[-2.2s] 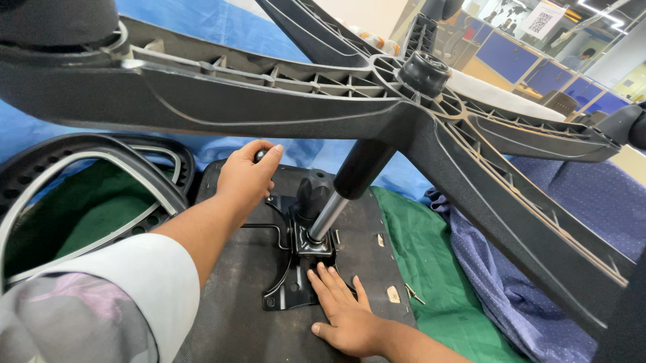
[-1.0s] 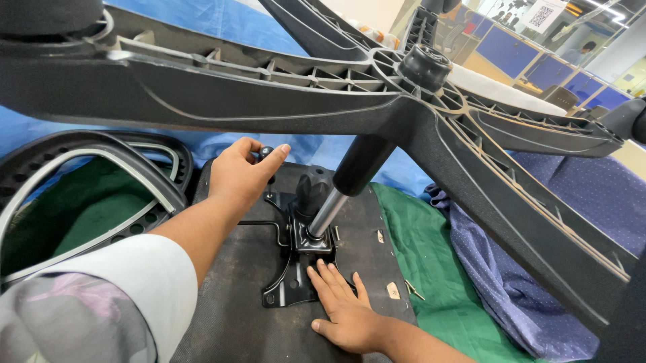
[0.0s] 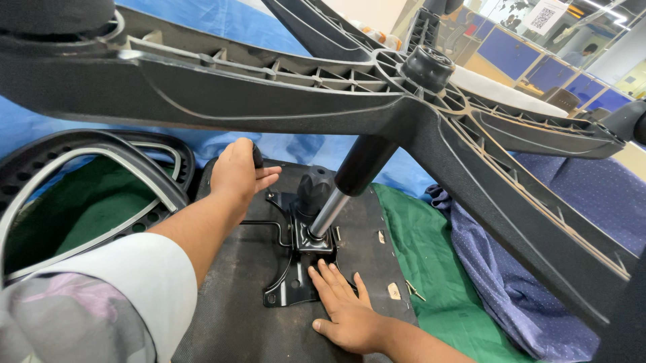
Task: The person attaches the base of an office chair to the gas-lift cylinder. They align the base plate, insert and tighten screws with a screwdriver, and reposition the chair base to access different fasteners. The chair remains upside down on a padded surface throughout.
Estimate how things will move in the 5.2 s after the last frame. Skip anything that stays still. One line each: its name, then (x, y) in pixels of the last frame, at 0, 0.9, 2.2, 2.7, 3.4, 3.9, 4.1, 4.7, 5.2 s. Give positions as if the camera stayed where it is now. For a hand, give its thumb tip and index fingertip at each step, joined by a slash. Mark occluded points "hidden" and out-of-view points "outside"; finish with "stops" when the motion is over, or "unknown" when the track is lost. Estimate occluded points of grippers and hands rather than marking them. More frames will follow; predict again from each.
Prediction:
black-handled screwdriver: (256, 159) (264, 174) (265, 169) (263, 168) (263, 163) (264, 161) (263, 165) stops
left hand: (247, 142)/(259, 147) (260, 141)/(261, 166) (261, 143)/(256, 166) (263, 136)/(259, 129) (268, 153)/(260, 138) (268, 149)/(263, 133) (269, 153)/(260, 140) (273, 157)/(268, 144) (275, 163)/(262, 139)

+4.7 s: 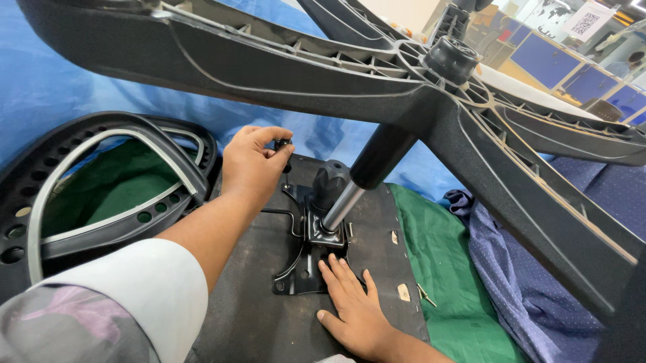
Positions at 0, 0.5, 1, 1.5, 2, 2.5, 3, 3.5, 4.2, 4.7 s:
black-handled screwdriver: (284, 158) (283, 158) (281, 152) (274, 153) (265, 207) (308, 254) (312, 302) (308, 305) (308, 314) (306, 313)
left hand: (291, 148)/(288, 135) (293, 154)/(282, 130) (291, 154)/(287, 136) (292, 147)/(274, 148) (233, 163)/(240, 179) (302, 216)/(292, 228) (284, 192)/(293, 186) (275, 180)/(282, 178) (280, 191)/(274, 186) (280, 190)/(275, 182)

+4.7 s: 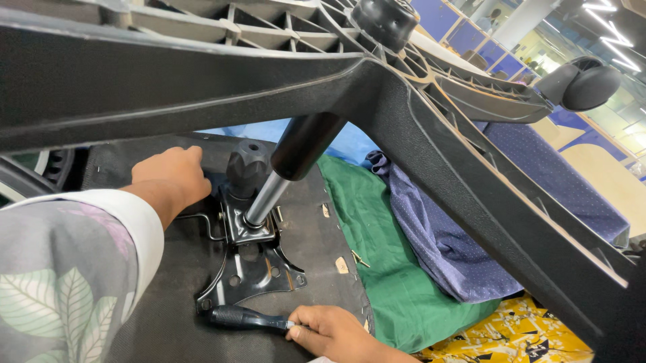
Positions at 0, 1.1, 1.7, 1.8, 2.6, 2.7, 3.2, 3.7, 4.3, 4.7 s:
black-handled screwdriver: (254, 320) (378, 242) (475, 209) (489, 213) (523, 197) (527, 188) hidden hidden (547, 134) (569, 139)
black five-star chair base with gas lift and mounting plate: (368, 69) (368, 69) (376, 61) (380, 64) (379, 55) (374, 52) (390, 45) (389, 52) (402, 50) (404, 62)
left hand: (201, 180)/(192, 170) (211, 190)/(200, 179) (104, 182)/outside unknown
right hand: (293, 333)/(293, 336) (386, 249)/(396, 270) (427, 180)/(432, 203) (437, 175)/(430, 201) (501, 150)/(471, 146) (512, 132)/(480, 138) (506, 62)/(473, 57) (541, 66)/(493, 63) (542, 70)/(484, 67) (548, 86)/(482, 82)

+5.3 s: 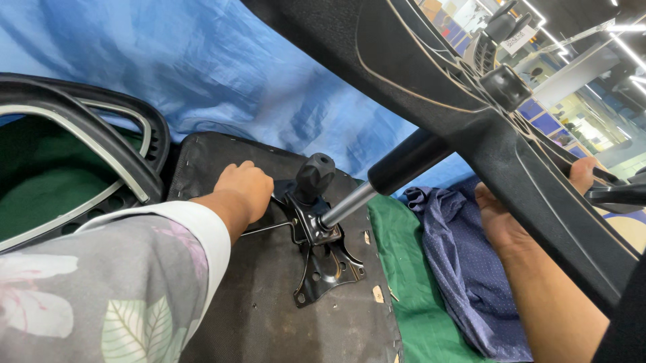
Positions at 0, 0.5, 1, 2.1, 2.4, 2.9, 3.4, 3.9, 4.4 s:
black-handled screwdriver: (618, 196) (578, 220) (546, 240) (444, 260) (442, 258) (439, 258) (434, 257) stops
left hand: (256, 198)/(258, 197) (249, 202)/(264, 186) (258, 207)/(263, 179) (261, 209)/(255, 156) (260, 207)/(259, 169) (260, 195)/(262, 167) (251, 178)/(270, 178) (257, 175)/(259, 173) (258, 178)/(260, 177)
right hand: (600, 159)/(536, 152) (602, 165)/(528, 175) (537, 209)/(481, 210) (428, 256)/(395, 271) (424, 256)/(393, 271) stops

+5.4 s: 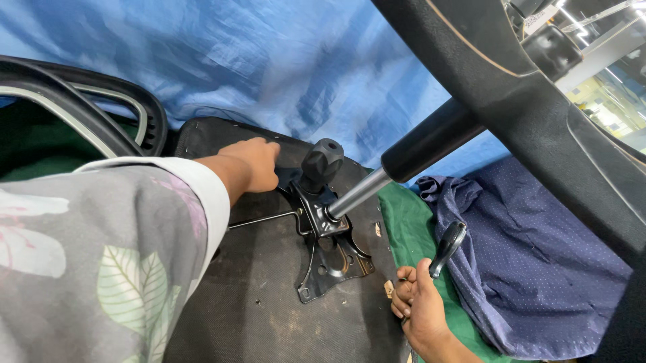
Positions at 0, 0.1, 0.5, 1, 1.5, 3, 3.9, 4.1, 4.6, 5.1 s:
black-handled screwdriver: (444, 254) (442, 253) (441, 254) (442, 251) (436, 250) (430, 241) (429, 240) (423, 243) (401, 261) (396, 275)
small metal screw: hidden hidden (273, 174) (267, 171) hidden hidden (308, 222) (348, 289) hidden hidden
left hand: (267, 174)/(272, 163) (259, 179)/(280, 175) (263, 174)/(277, 173) (261, 177)/(269, 172) (282, 172)/(260, 172) (277, 166)/(267, 169) (310, 226)/(303, 217) (323, 302)/(323, 294) (275, 307)/(287, 297) (320, 332)/(330, 303)
right hand: (429, 259)/(400, 276) (428, 258)/(399, 276) (427, 259)/(398, 275) (428, 257)/(400, 275) (424, 256)/(397, 274) (433, 256)/(401, 278) (430, 255)/(401, 254) (418, 257)/(400, 257) (399, 270)/(388, 271) (391, 286)/(386, 291)

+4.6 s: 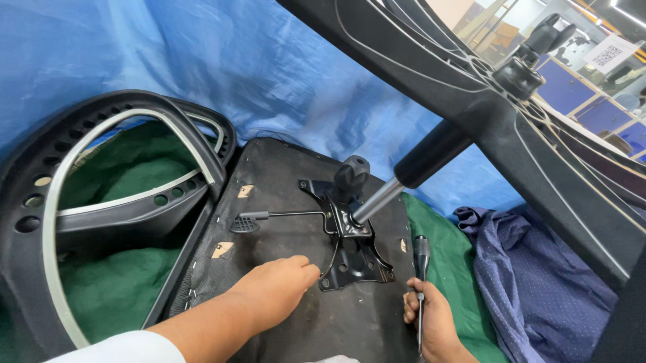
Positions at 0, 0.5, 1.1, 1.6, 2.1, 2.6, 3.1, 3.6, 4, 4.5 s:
black-handled screwdriver: (421, 274) (417, 287) (410, 291) (409, 291) (412, 292) (429, 299) (472, 310) stops
black five-star chair base with gas lift and mounting plate: (498, 106) (498, 106) (498, 106) (498, 106) (498, 106) (498, 106) (498, 106) (498, 103) (494, 94) (489, 94)
small metal screw: hidden hidden hidden hidden (322, 293) (339, 292) (393, 314) hidden hidden hidden
left hand: (296, 289)/(307, 284) (333, 319)/(345, 297) (327, 345)/(340, 310) (318, 337)/(328, 310) (302, 315)/(322, 302) (326, 302)/(336, 301) (389, 310)/(387, 306) (559, 160)/(611, 215) (625, 172)/outside (534, 120)/(553, 165)
right hand: (418, 283)/(408, 285) (407, 295)/(403, 300) (400, 301)/(404, 300) (394, 312)/(411, 299) (393, 319)/(418, 299) (401, 312)/(410, 290) (390, 319)/(391, 300) (429, 298)/(431, 289) (428, 282)/(426, 277) (415, 261)/(407, 265)

